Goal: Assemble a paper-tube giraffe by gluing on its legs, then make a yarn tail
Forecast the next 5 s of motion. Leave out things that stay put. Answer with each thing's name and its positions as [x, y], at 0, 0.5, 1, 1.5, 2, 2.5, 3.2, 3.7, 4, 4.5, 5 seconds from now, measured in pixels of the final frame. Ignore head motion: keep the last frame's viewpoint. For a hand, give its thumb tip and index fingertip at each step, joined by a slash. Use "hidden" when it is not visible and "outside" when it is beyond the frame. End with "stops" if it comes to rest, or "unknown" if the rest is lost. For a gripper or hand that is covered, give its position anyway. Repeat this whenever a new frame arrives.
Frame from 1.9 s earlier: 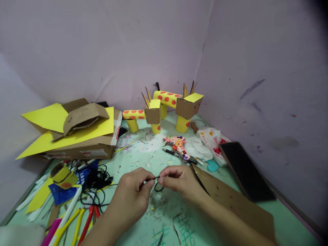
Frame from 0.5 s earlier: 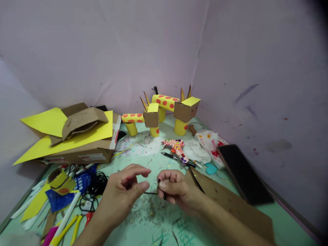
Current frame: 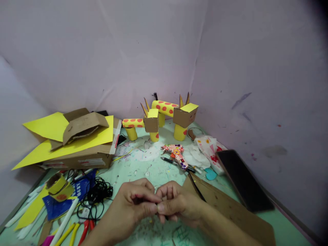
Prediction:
black yarn: [158, 204] [153, 196] [149, 184] [149, 185] [150, 185] [152, 185] [154, 182] [156, 183] [156, 184] [157, 187] [156, 194]
left hand: [164, 206]/[165, 210] [151, 186]/[149, 197] [141, 176]/[140, 184] [141, 176]/[140, 183] [142, 177]/[141, 185] [143, 177]/[142, 187] [151, 177]/[150, 182] [151, 182]/[150, 189] [148, 184]/[150, 192] [147, 185]/[148, 194] [150, 192]/[152, 201]
right hand: [157, 211]/[157, 210] [155, 192]/[151, 202] [155, 182]/[153, 190] [156, 185]/[148, 188] [154, 183]/[157, 191] [159, 182]/[167, 196] [161, 181]/[160, 183] [163, 181]/[162, 182] [164, 183]/[162, 185] [165, 184]/[163, 180] [155, 198]/[146, 195]

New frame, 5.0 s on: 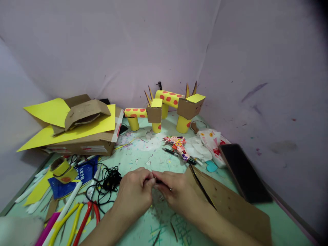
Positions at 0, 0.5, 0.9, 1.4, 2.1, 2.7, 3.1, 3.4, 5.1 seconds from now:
black yarn: [157, 181] [155, 175] [156, 177] [160, 181] [162, 199] [152, 180] [152, 176] [150, 175] [154, 171]
left hand: [151, 179]/[153, 188] [151, 176]/[155, 182] [158, 177]/[155, 182] [157, 176]/[152, 166] [161, 189]/[162, 193] [152, 171]/[150, 181] [154, 164]/[155, 171] [152, 164]/[149, 170] [148, 169]/[148, 168]
right hand: [156, 185]/[147, 182] [157, 175]/[157, 177] [155, 178]/[154, 179] [157, 173]/[154, 174] [155, 190]/[155, 192] [151, 183]/[152, 193] [151, 179]/[153, 190] [151, 180]/[152, 189] [160, 170]/[161, 172]

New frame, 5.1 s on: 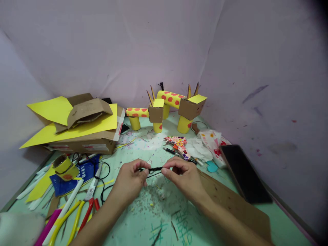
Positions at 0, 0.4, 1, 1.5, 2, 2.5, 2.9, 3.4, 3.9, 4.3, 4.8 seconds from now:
black yarn: [155, 169] [156, 179] [154, 185] [152, 182] [153, 179] [154, 180] [152, 185] [157, 181] [156, 177] [155, 177] [158, 176]
left hand: [149, 168]/[150, 167] [157, 176]/[160, 171] [161, 181]/[160, 186] [160, 175]/[154, 180] [160, 174]/[155, 180] [161, 176]/[156, 181] [160, 178]/[154, 185] [160, 174]/[158, 180] [159, 171]/[159, 166] [159, 169]/[161, 177] [162, 175]/[154, 185]
right hand: [162, 169]/[162, 171] [159, 179]/[157, 180] [160, 179]/[157, 180] [158, 178]/[155, 171] [157, 175]/[156, 177] [157, 177]/[157, 178] [156, 178]/[153, 176] [161, 173]/[159, 175] [161, 172]/[158, 174] [161, 174]/[158, 176] [161, 174]/[158, 177]

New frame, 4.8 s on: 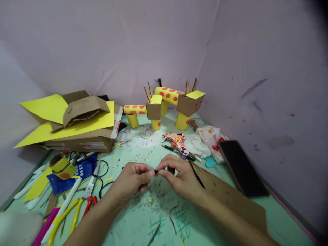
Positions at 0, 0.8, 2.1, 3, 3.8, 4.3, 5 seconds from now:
black yarn: [156, 172] [155, 169] [156, 168] [144, 176] [146, 184] [149, 188] [126, 176]
left hand: [159, 171]/[152, 181] [156, 167]/[148, 179] [153, 171]/[157, 176] [152, 176]/[146, 185] [156, 172]/[153, 175] [159, 173]/[151, 175] [124, 175]/[122, 180]
right hand: [159, 170]/[156, 174] [156, 174]/[151, 162] [160, 166]/[159, 166] [157, 174]/[151, 174] [157, 169]/[156, 170] [155, 173]/[155, 175] [168, 154]/[169, 159]

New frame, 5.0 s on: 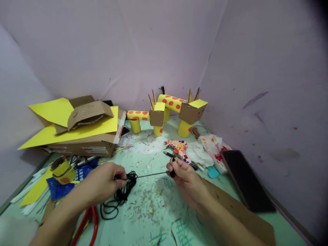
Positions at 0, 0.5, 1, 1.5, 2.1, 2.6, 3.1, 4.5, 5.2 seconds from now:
black yarn: [128, 183] [119, 187] [112, 188] [113, 190] [113, 190] [115, 188] [143, 182] [151, 183] [151, 183]
left hand: [126, 182]/[123, 187] [117, 174]/[110, 182] unknown
right hand: [172, 162]/[172, 168] [174, 160]/[176, 163] [191, 152]/[195, 152] [172, 160]/[173, 165] [171, 162]/[171, 165] [165, 167]/[166, 170] [159, 180]/[159, 187] [153, 191]/[154, 193] [153, 193]/[155, 192]

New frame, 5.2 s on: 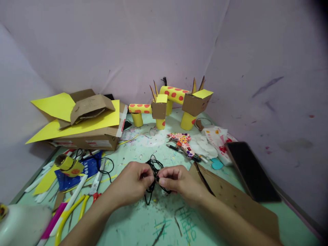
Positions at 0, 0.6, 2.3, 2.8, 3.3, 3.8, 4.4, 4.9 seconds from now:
black yarn: [155, 174] [155, 173] [150, 177] [158, 180] [122, 172] [163, 183] [161, 182] [156, 182]
left hand: [152, 179]/[150, 186] [147, 173]/[149, 177] unknown
right hand: [156, 184]/[158, 183] [161, 174]/[162, 176] [159, 187]/[162, 185] [167, 174]/[170, 175] [163, 174]/[164, 175] [162, 184]/[163, 184] [161, 175]/[156, 176] [160, 179]/[151, 182]

